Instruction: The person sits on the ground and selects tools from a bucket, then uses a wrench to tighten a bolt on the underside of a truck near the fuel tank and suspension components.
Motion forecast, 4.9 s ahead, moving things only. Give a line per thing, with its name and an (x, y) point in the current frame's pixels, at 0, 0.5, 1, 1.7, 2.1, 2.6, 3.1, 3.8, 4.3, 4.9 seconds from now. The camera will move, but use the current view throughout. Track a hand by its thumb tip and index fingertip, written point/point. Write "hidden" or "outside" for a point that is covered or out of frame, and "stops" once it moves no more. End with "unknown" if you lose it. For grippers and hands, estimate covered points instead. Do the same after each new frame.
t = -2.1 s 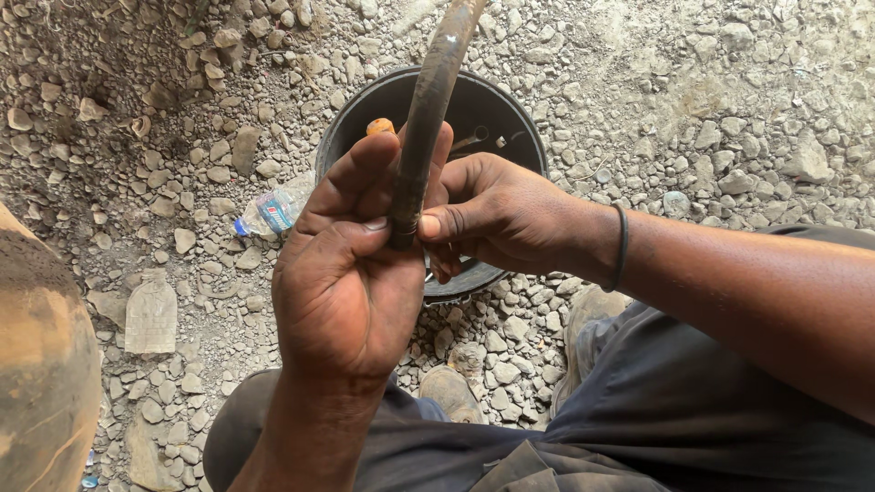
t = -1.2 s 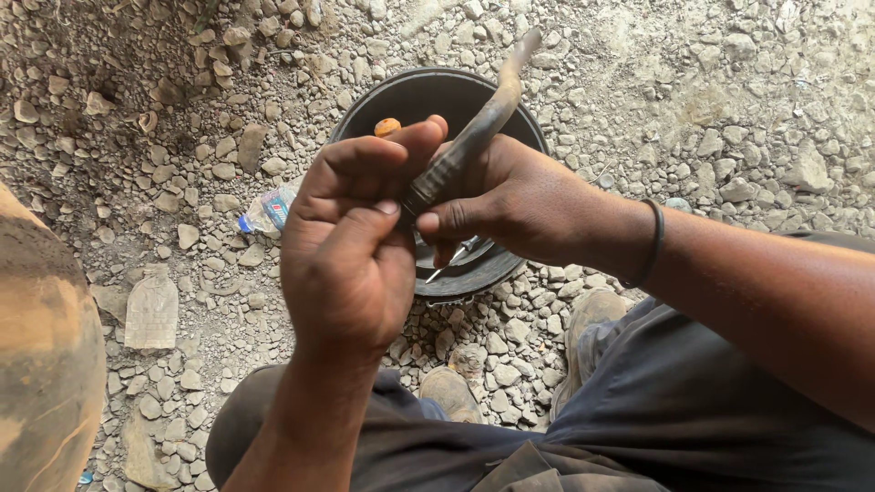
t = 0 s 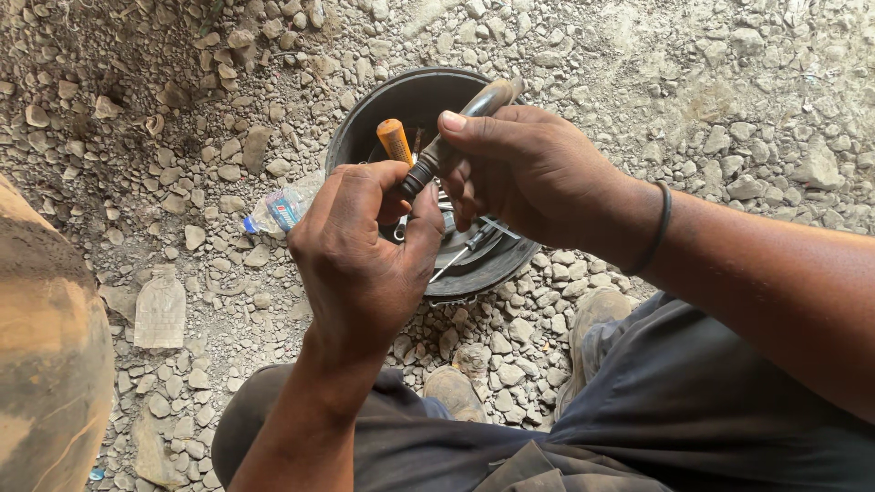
bent metal pipe: (479, 109) (478, 106) (473, 107) (426, 132) (406, 139) (402, 143) (412, 138) (410, 148) (415, 138) (421, 115)
left hand: (428, 188)/(405, 171) (428, 183)/(412, 156) (417, 184)/(424, 154) (436, 219)/(435, 213) (436, 230)/(434, 224) (438, 230)/(428, 227) (439, 226)/(431, 219) (442, 232)/(431, 215) (433, 231)/(426, 225) (440, 228)/(427, 217)
right hand: (457, 113)/(451, 166) (459, 112)/(450, 152) (461, 101)/(455, 152) (447, 145)/(434, 190) (443, 157)/(425, 196) (437, 167)/(424, 201) (433, 165)/(438, 201) (432, 180)/(435, 212) (430, 169)/(439, 209) (437, 160)/(436, 191)

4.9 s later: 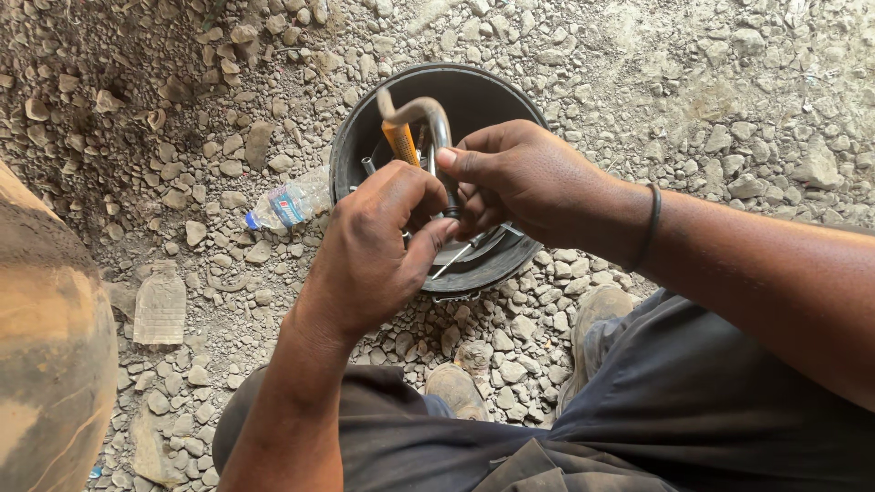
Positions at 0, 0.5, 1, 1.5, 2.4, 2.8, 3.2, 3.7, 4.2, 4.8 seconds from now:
bent metal pipe: (429, 108) (411, 122) (412, 115) (409, 115) (440, 119) (449, 133) (445, 130) (454, 147) (479, 187) (489, 191)
left hand: (447, 222)/(435, 210) (433, 204)/(419, 194) (431, 206)/(417, 196) (427, 207)/(412, 193) (438, 210)/(429, 199) (448, 208)/(447, 181) (451, 202)/(446, 183) (462, 194)/(463, 161) (495, 205)/(494, 181) (483, 202)/(486, 176)
right hand: (444, 153)/(443, 185) (449, 183)/(441, 172) (442, 200)/(439, 187) (435, 197)/(435, 181) (454, 209)/(461, 195) (463, 202)/(474, 192) (463, 197)/(478, 190) (481, 178)/(489, 180) (509, 170)/(513, 173) (510, 184)/(513, 179)

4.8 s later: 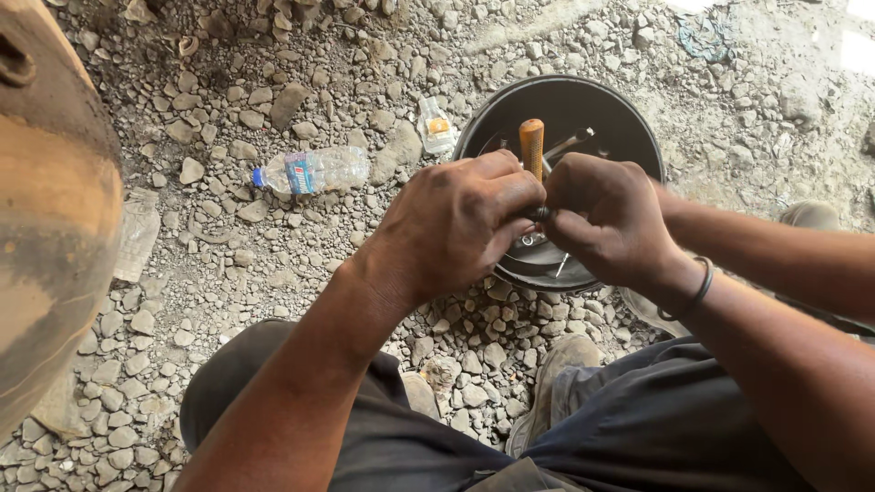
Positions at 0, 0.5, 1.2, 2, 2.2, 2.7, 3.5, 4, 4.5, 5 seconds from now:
bent metal pipe: (533, 215) (541, 208) (420, 321) (492, 259) (467, 262) (454, 269) (452, 266) (430, 205) (410, 201) (447, 220)
left hand: (529, 223)/(541, 201) (534, 224)/(537, 199) (526, 214)/(535, 183) (519, 215)/(527, 217) (505, 199)/(509, 200) (494, 197)/(493, 207) (501, 205)/(497, 211) (462, 161)/(464, 179) (433, 206)/(412, 196) (458, 231)/(443, 220)
right hand: (550, 215)/(554, 210) (546, 207)/(555, 203) (546, 206)/(551, 204) (546, 215)/(519, 221) (549, 201)/(515, 204) (511, 203)/(508, 203) (519, 196)/(514, 196) (515, 193)/(514, 194) (498, 212)/(499, 217) (539, 225)/(540, 227)

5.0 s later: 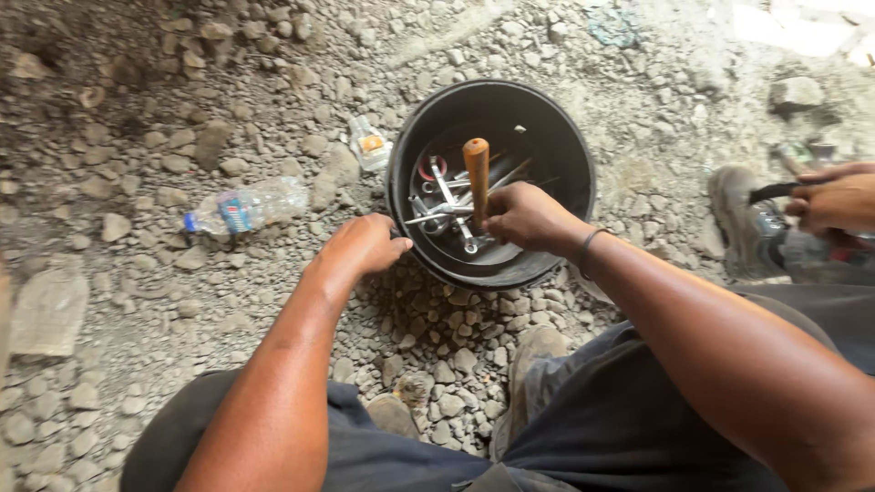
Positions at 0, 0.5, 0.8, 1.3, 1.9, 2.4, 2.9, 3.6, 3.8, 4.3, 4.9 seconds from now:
bent metal pipe: (396, 235) (379, 272) (376, 285) (375, 280) hidden hidden hidden (329, 195) (332, 194) (333, 196) (336, 205)
black plastic tool bucket: (492, 184) (492, 184) (492, 184) (492, 184) (448, 214) (444, 214) (445, 209) (463, 186) (467, 172) (469, 153) (466, 193)
steel open-end wrench: hidden hidden hidden hidden (558, 206) (558, 206) (558, 206) hidden hidden hidden (571, 136)
left hand: (409, 245)/(393, 235) (454, 276)/(452, 263) (447, 299)/(441, 291) (437, 297)/(438, 293) (366, 284)/(364, 279) (332, 242)/(327, 244) (328, 244)/(319, 241) (349, 227)/(296, 195) (365, 227)/(294, 188) (362, 229)/(298, 192) (345, 211)/(321, 212)
right hand: (485, 226)/(487, 228) (503, 240)/(508, 244) (497, 242)/(493, 237) (500, 245)/(501, 244) (442, 282)/(445, 281) (450, 279)/(455, 281) (447, 271)/(452, 275) (538, 221)/(554, 199) (531, 215)/(542, 186) (548, 216)/(552, 219) (563, 167)/(563, 170)

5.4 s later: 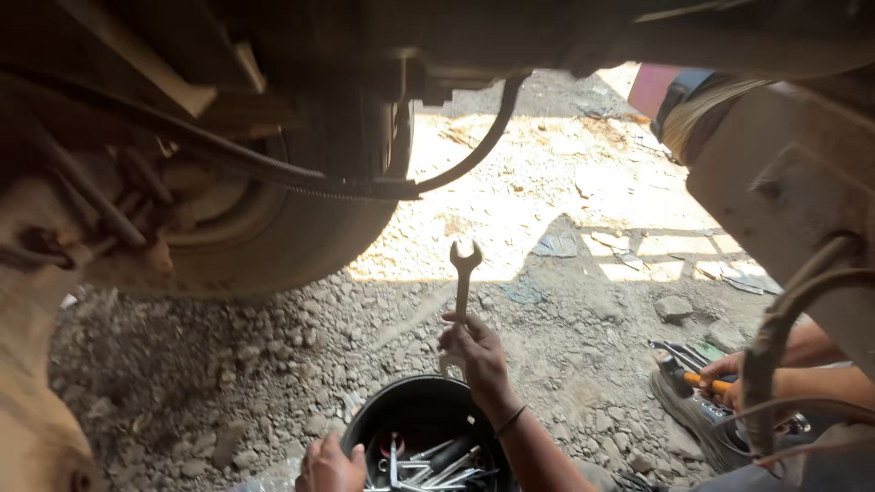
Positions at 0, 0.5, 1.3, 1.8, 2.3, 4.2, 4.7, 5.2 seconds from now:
steel open-end wrench: (462, 301) (497, 171) (462, 148) hidden hidden hidden hidden hidden
left hand: (359, 449)/(332, 433) (357, 393)/(342, 364) (416, 118)/(403, 31) (356, 177)/(372, 151) (370, 192)/(368, 150) unknown
right hand: (457, 325)/(446, 321) (493, 213)/(469, 227) (453, 172)/(430, 184) (411, 169)/(400, 174) (414, 174)/(409, 180) (406, 193)/(399, 198) (412, 160)/(403, 165) (450, 139)/(439, 145)

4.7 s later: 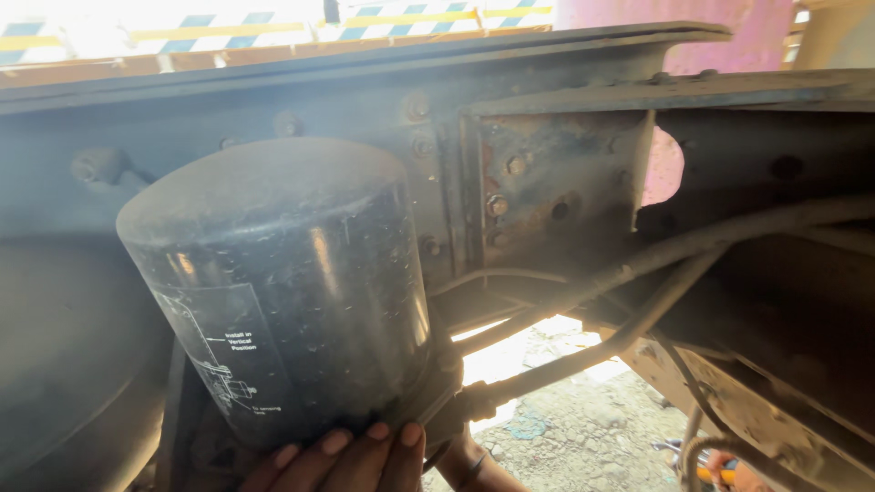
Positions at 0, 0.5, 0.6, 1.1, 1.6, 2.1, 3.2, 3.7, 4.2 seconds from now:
steel open-end wrench: hidden hidden hidden (464, 422) (459, 421) (467, 427) (436, 446) hidden hidden
right hand: (390, 379)/(384, 383) (416, 349)/(408, 354) (421, 367)/(412, 372) (459, 434)/(481, 463) (455, 429)/(473, 460) (459, 443)/(484, 461) (432, 469)/(423, 465) (408, 426)/(405, 414) (395, 411)/(392, 404)

